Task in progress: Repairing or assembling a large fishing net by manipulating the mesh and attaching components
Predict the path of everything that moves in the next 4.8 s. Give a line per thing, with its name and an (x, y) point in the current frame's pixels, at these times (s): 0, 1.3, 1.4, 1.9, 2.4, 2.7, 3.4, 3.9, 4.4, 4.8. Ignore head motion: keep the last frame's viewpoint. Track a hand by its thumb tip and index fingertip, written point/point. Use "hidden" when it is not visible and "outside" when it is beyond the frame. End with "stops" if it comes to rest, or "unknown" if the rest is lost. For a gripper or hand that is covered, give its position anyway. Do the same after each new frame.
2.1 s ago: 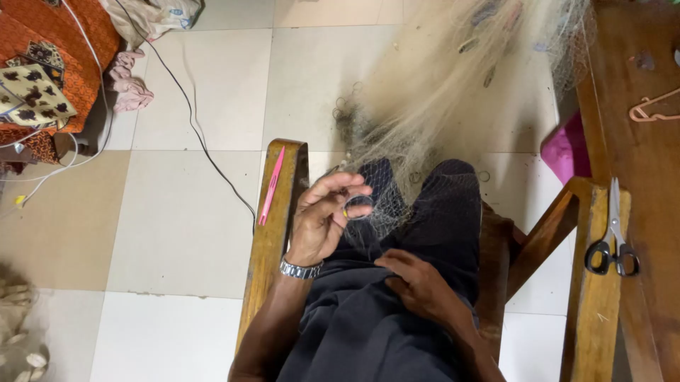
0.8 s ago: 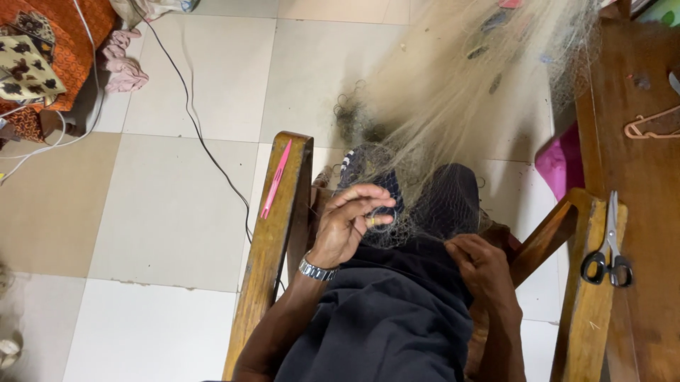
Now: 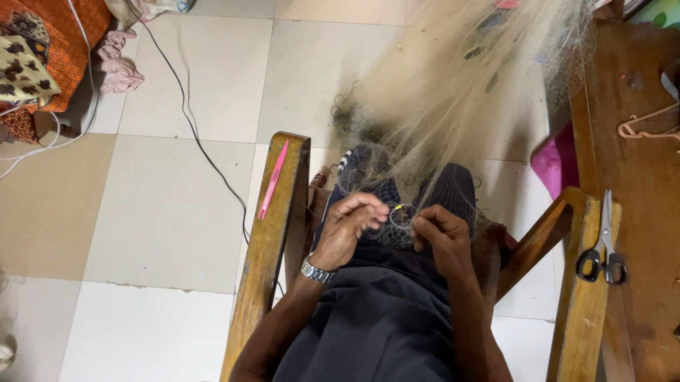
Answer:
fishing net with metal rings: (452, 101) (450, 100) (450, 100) (448, 98) (448, 102) (452, 105) (449, 101) (454, 94) (445, 98) (436, 93)
left hand: (373, 208)/(381, 204) (387, 221)/(373, 181) (386, 221)/(373, 181) (382, 217)/(373, 181) (385, 238)/(398, 204) (394, 249)/(413, 216) (363, 220)/(369, 189) (358, 200)/(351, 167) (348, 206)/(345, 181) (422, 265)/(437, 244)
right hand: (415, 221)/(415, 224) (394, 236)/(397, 222) (400, 230)/(400, 226) (408, 224)/(409, 221) (403, 235)/(401, 234) (399, 241)/(397, 240) (366, 275)/(364, 276) (421, 265)/(440, 218) (490, 280)/(491, 288) (423, 275)/(415, 238)

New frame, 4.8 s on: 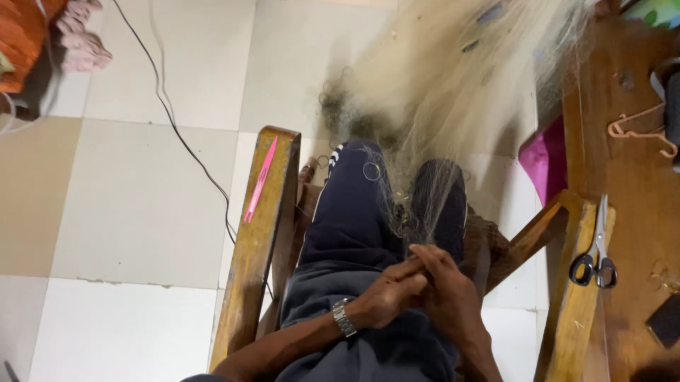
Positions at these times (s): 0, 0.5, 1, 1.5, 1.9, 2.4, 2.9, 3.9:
fishing net with metal rings: (441, 95) (457, 102) (481, 65) (470, 44) (470, 66) (450, 110) (449, 102) (464, 103)
left hand: (423, 280)/(438, 255) (434, 252)/(434, 220) (462, 206)/(463, 210) (412, 122)/(411, 128) (417, 183)/(410, 189) (386, 249)/(384, 251) (404, 252)/(402, 256) (440, 222)/(443, 222)
right hand: (421, 286)/(414, 248) (521, 294)/(497, 286) (544, 268)/(516, 260) (569, 245)/(538, 225) (549, 290)/(514, 271) (492, 281)/(483, 272) (402, 228)/(412, 216) (449, 251)/(448, 244)

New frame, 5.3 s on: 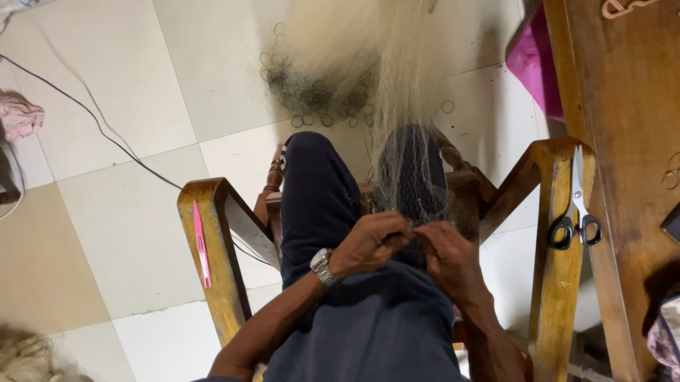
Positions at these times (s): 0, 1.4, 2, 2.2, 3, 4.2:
left hand: (411, 236)/(413, 238) (420, 220)/(423, 220) (421, 242)/(436, 231) (425, 238)/(431, 235) (426, 240)/(430, 243) (390, 174)/(397, 162)
right hand: (421, 235)/(413, 232) (420, 241)/(418, 242) (437, 243)/(434, 241) (434, 244)/(431, 243) (436, 237)/(437, 234) (585, 311)/(588, 310)

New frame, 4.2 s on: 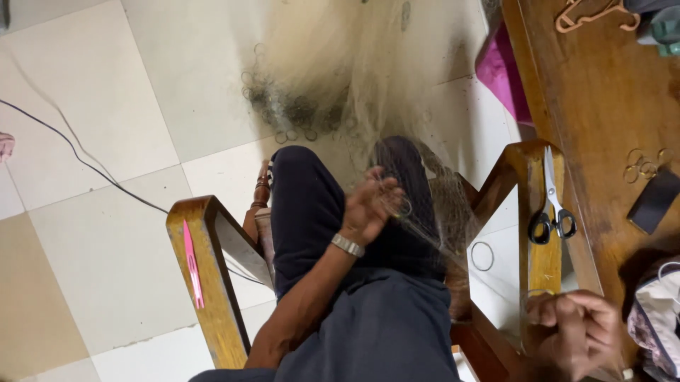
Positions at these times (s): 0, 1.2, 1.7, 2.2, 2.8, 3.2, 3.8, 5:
fishing net with metal rings: (372, 90) (338, 79) (356, 85) (345, 81) (352, 65) (357, 67) (360, 69) (349, 51)
left hand: (374, 183)/(380, 171) (293, 272)/(295, 279) (306, 262)/(311, 264) (338, 233)/(337, 211) (368, 179)/(368, 185) (377, 182)/(378, 190) (387, 184)/(387, 189) (383, 129)/(398, 110)
right hand: (564, 299)/(566, 298) (360, 206)/(358, 200) (470, 198)/(464, 198) (458, 214)/(455, 225) (410, 166)/(408, 177) (413, 179)/(428, 160) (413, 194)/(406, 198) (417, 122)/(412, 121)

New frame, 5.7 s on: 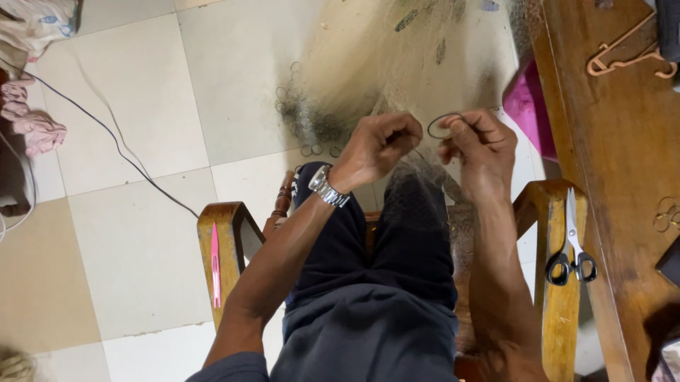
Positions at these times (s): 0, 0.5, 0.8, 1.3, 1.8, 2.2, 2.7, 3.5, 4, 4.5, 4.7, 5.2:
fishing net with metal rings: (388, 80) (382, 77) (381, 78) (384, 76) (390, 97) (383, 96) (389, 100) (390, 103) (382, 105) (358, 92) (367, 86) (405, 99)
left hand: (416, 131)/(422, 139) (414, 126)/(418, 132) (422, 132)/(424, 141) (412, 119)/(416, 135) (393, 196)/(394, 190) (385, 202)/(388, 203) (383, 218)/(388, 215) (394, 269)/(393, 278) (308, 242)/(314, 247) (150, 140)/(154, 146) (183, 120)/(187, 114) (404, 215)/(430, 228)
right hand: (455, 120)/(452, 124) (446, 127)/(446, 123) (440, 125)/(439, 115) (407, 152)/(399, 162) (403, 212)/(410, 236) (407, 204)/(402, 209) (404, 209)/(407, 212) (414, 280)/(407, 276) (341, 286)/(334, 277) (419, 218)/(418, 216) (484, 265)/(480, 268) outside

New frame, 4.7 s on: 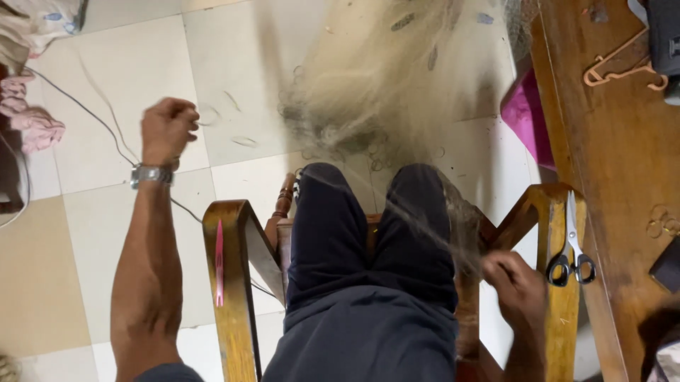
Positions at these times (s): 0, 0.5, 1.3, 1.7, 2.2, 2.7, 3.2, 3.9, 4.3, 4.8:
fishing net with metal rings: (377, 85) (410, 100) (386, 94) (384, 101) (373, 94) (378, 107) stops
left hand: (192, 115)/(196, 109) (409, 214)/(435, 227) (330, 159)/(335, 149) (321, 197)/(323, 186) (328, 228)/(340, 227) (335, 226)/(349, 231) (349, 226)/(361, 234) (361, 223)/(360, 240) (361, 217)/(363, 220) (357, 201)/(360, 207)
right hand: (489, 263)/(485, 267) outside (499, 330)/(499, 342) (473, 312)/(471, 315) (366, 247)/(364, 221) (412, 283)/(423, 291) (360, 265)/(365, 237) (381, 234)/(374, 231) (371, 222)/(365, 222) (374, 220)/(370, 219)

